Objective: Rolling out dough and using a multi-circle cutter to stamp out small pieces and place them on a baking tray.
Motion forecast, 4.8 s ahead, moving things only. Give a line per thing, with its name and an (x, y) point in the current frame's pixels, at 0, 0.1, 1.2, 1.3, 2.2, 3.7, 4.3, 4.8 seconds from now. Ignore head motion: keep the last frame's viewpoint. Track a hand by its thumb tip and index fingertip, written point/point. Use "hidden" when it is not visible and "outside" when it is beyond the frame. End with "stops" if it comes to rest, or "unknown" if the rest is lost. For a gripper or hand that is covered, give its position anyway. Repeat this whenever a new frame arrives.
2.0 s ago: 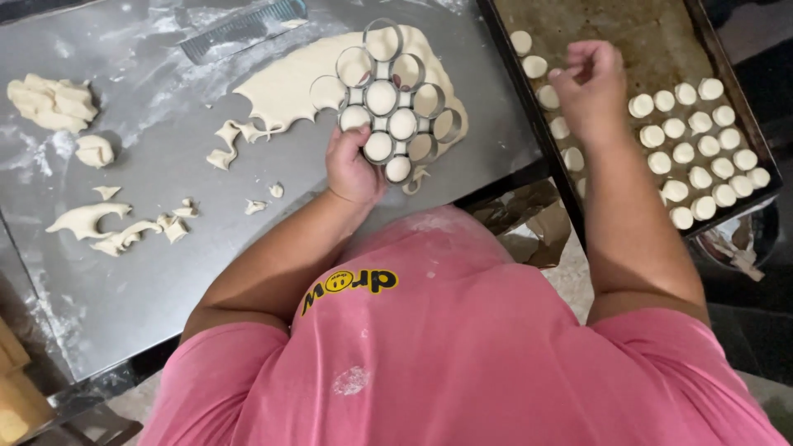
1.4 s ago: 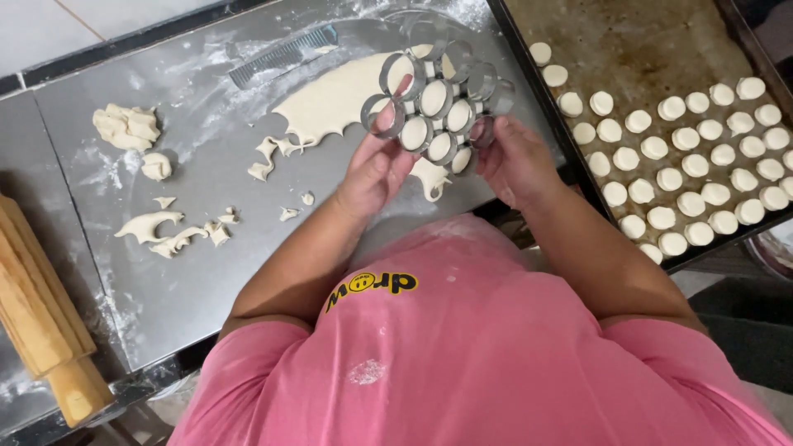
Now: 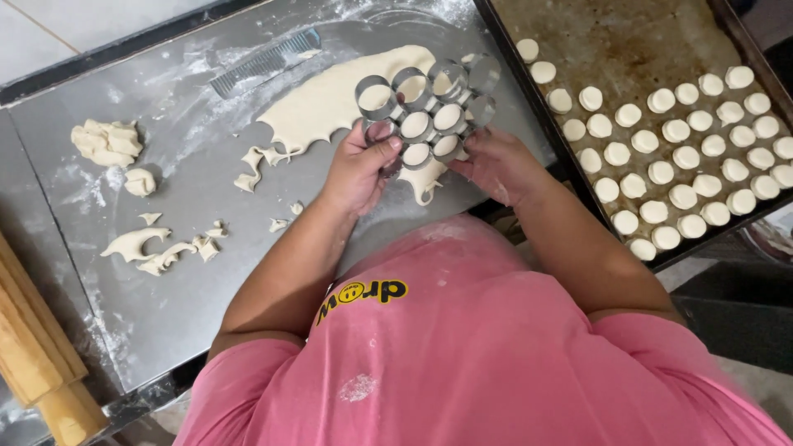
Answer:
metal multi-circle cutter: (428, 114) (422, 116) (403, 97) (400, 94) (416, 106) (417, 103) (443, 98) (427, 115)
small dough round: (463, 151) (466, 148) (566, 71) (573, 66) stops
small dough round: (446, 145) (441, 144) (435, 124) (434, 118) hidden (554, 41) stops
small dough round: (416, 154) (413, 153) (405, 137) (403, 135) (418, 151) (409, 145) (431, 146) (450, 146)
small dough round: (415, 124) (408, 123) (393, 107) (389, 106) (409, 124) (408, 118) (433, 126) (421, 136)
small dough round: (447, 116) (441, 114) (424, 92) (419, 88) (437, 105) (436, 106) (459, 103) (430, 102)
left hand: (402, 144)/(385, 142) (397, 141)/(380, 138) (381, 128)/(370, 117) (378, 130)/(365, 126) (400, 142)/(380, 147) (394, 140)/(378, 135) (423, 162)/(411, 130) (386, 143)/(394, 104)
right hand: (456, 138)/(458, 128) (470, 138)/(465, 127) (527, 66)/(532, 36) (485, 114)/(474, 79) (422, 130)/(429, 129) (458, 96)/(463, 21) (458, 131)/(441, 123) (463, 123)/(458, 110)

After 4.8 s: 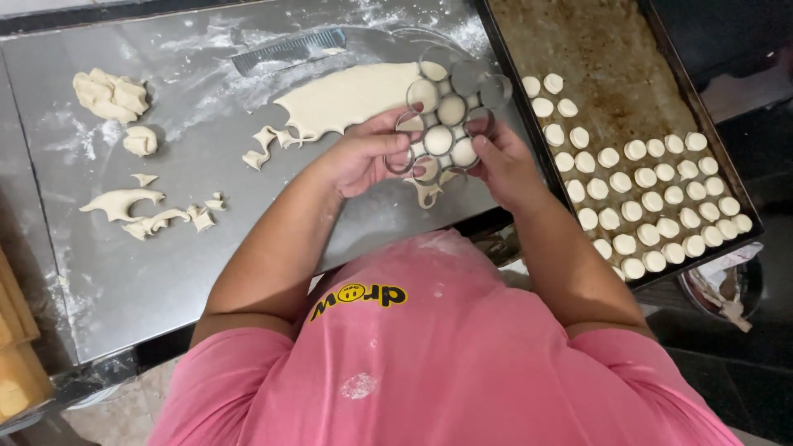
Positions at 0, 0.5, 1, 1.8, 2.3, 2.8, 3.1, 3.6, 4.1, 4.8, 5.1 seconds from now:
metal multi-circle cutter: (446, 121) (433, 134) (441, 140) (439, 161) (458, 151) (476, 146) (503, 128) (492, 181) (478, 166) (479, 166) (474, 175)
small dough round: (465, 152) (460, 146) (470, 154) (485, 167) (618, 127) (598, 131) stops
small dough round: (437, 140) (432, 152) (437, 161) (444, 177) (473, 169) (496, 160) (526, 149) (514, 188) (497, 167) (493, 172) (491, 174)
small dough round: (451, 110) (433, 124) (442, 137) (442, 148) (455, 143) (476, 135) (502, 123) (479, 178) (465, 171) (468, 175) (462, 177)
left hand: (409, 139)/(416, 107) (439, 141)/(421, 138) (439, 159)/(432, 147) (424, 160)/(423, 153) (445, 165)/(437, 162) (464, 157)/(454, 149) (519, 134)/(497, 136) (448, 154)/(467, 133) (460, 162)/(455, 144) (464, 169)/(458, 153) (451, 161)/(449, 145)
right hand: (477, 135)/(472, 123) (451, 153)/(458, 127) (458, 153)/(459, 127) (501, 166)/(482, 146) (621, 127)/(619, 113) (609, 118)/(612, 103) (524, 168)/(518, 140) (534, 167)/(530, 160) (490, 166)/(507, 146) (489, 158)/(508, 141) (518, 160)/(507, 154)

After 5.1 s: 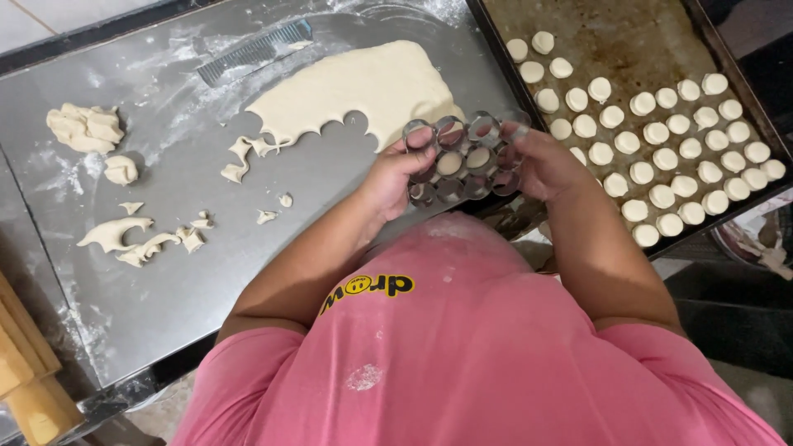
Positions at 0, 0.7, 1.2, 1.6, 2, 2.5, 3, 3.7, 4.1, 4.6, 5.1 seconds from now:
metal multi-circle cutter: (461, 159) (463, 156) (465, 155) (449, 145) (432, 130) (441, 133) (431, 107) (440, 112) (444, 116) (434, 123) (467, 127)
small dough round: (477, 157) (477, 155) (480, 152) (574, 51) (593, 48) (584, 63) stops
small dough round: (449, 162) (446, 159) (445, 160) (430, 151) (418, 136) (426, 139) (422, 127) (438, 138) hidden hidden hidden
left hand: (435, 147)/(432, 130) (425, 140)/(445, 123) (424, 136)/(440, 129) (403, 134)/(429, 116) (390, 129)/(403, 125) (400, 129)/(420, 107) (405, 127)/(391, 115) (416, 121)/(413, 101) (428, 134)/(421, 113) (422, 128)/(418, 113) (422, 134)/(427, 118)
right hand: (505, 138)/(494, 131) (501, 150)/(458, 133) (489, 135)/(481, 144) (589, 38)/(570, 44) (597, 55)/(590, 44) (593, 49)/(601, 35) (457, 141)/(448, 126) (458, 129)/(466, 96) (436, 133)/(463, 98) (432, 128)/(456, 97) (477, 136)/(486, 90)

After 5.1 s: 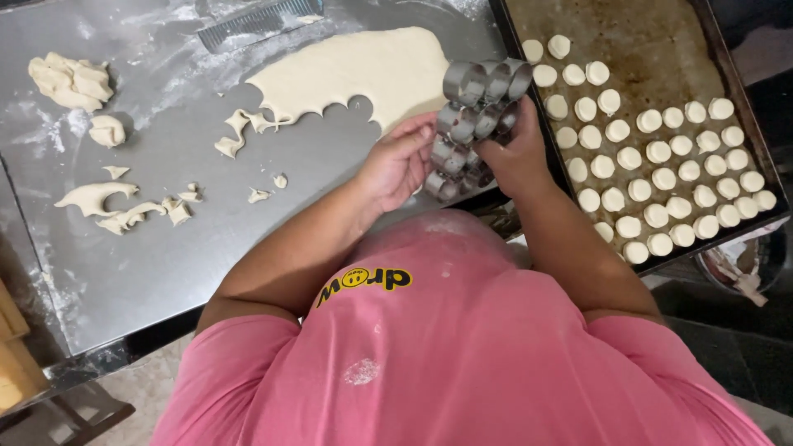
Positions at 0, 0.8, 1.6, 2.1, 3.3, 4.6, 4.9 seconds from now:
metal multi-circle cutter: (478, 126) (702, 208) (754, 264) (729, 252) (472, 140) (222, 129) (200, 133)
small dough round: hidden (520, 97) (581, 26) (582, 31) (592, 43) stops
left hand: (431, 129)/(438, 112) (525, 110)/(544, 83) (582, 28)/(605, 14) (586, 42)/(594, 20) (430, 113)/(438, 103) (164, 120)/(190, 134) (152, 123)/(175, 111)
right hand: (487, 136)/(502, 90) (709, 180)/(690, 169) (763, 251)/(756, 230) (752, 242)/(732, 221) (493, 161)/(509, 103) (294, 169)/(295, 154) (262, 183)/(226, 173)

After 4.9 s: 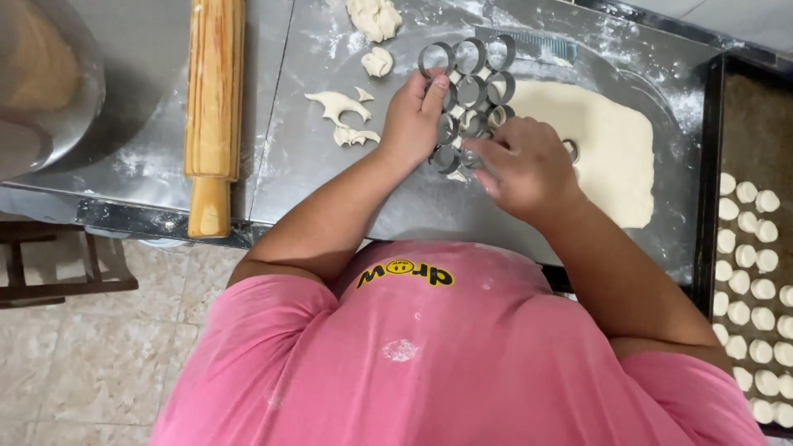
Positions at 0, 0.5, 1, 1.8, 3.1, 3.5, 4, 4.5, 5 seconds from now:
metal multi-circle cutter: (466, 104) (472, 110) (470, 106) (472, 104) (481, 116) (475, 111) (483, 125) (482, 121) (477, 127)
left hand: (443, 77)/(448, 76) (449, 85)/(454, 84) (447, 84)/(451, 80) (447, 81)/(451, 81) (453, 92)/(460, 85) (446, 85)/(452, 89) (460, 100)/(464, 82) (453, 93)/(459, 74) (459, 99)/(463, 79)
right hand: (477, 167)/(471, 145) (470, 180)/(474, 161) (457, 169)/(465, 123) (466, 162)/(473, 120) (483, 160)/(506, 144) (482, 156)/(489, 123) (477, 145)/(521, 134) (469, 134)/(484, 99) (455, 149)/(482, 115)

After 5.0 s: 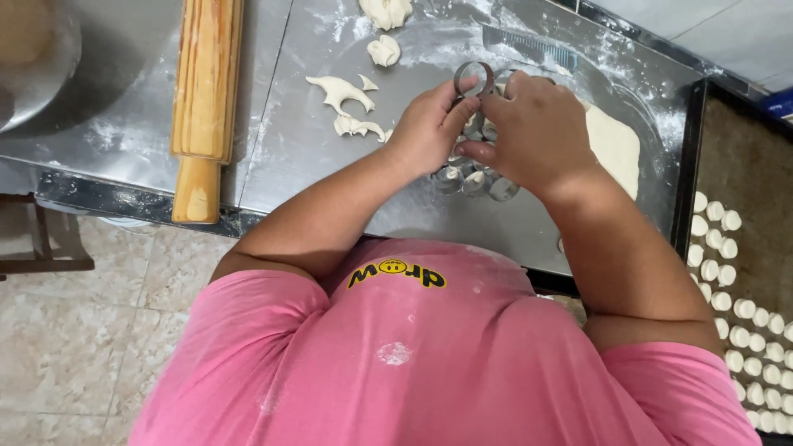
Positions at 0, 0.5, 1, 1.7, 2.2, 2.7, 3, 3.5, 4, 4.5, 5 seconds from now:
metal multi-circle cutter: (486, 129) (491, 127) (543, 175) (644, 199) (595, 153) (543, 123) (543, 120) stops
twisted strip of scrap dough: hidden hidden hidden (473, 138) (441, 118) (406, 97) stops
left hand: (473, 99)/(476, 79) (467, 93)/(476, 76) (495, 157)/(506, 105) (481, 148)/(475, 140) (447, 103)/(437, 59) (475, 90)/(487, 75) (480, 93)/(481, 86) (487, 91)/(503, 69) (506, 92)/(524, 63) (508, 96)/(523, 64) (490, 99)/(520, 63)
right hand: (462, 149)/(492, 117) (501, 131)/(520, 89) (572, 196)/(567, 182) (655, 226)/(650, 223) (622, 167)/(617, 160) (576, 131)/(584, 113) (575, 132)/(581, 101) stops

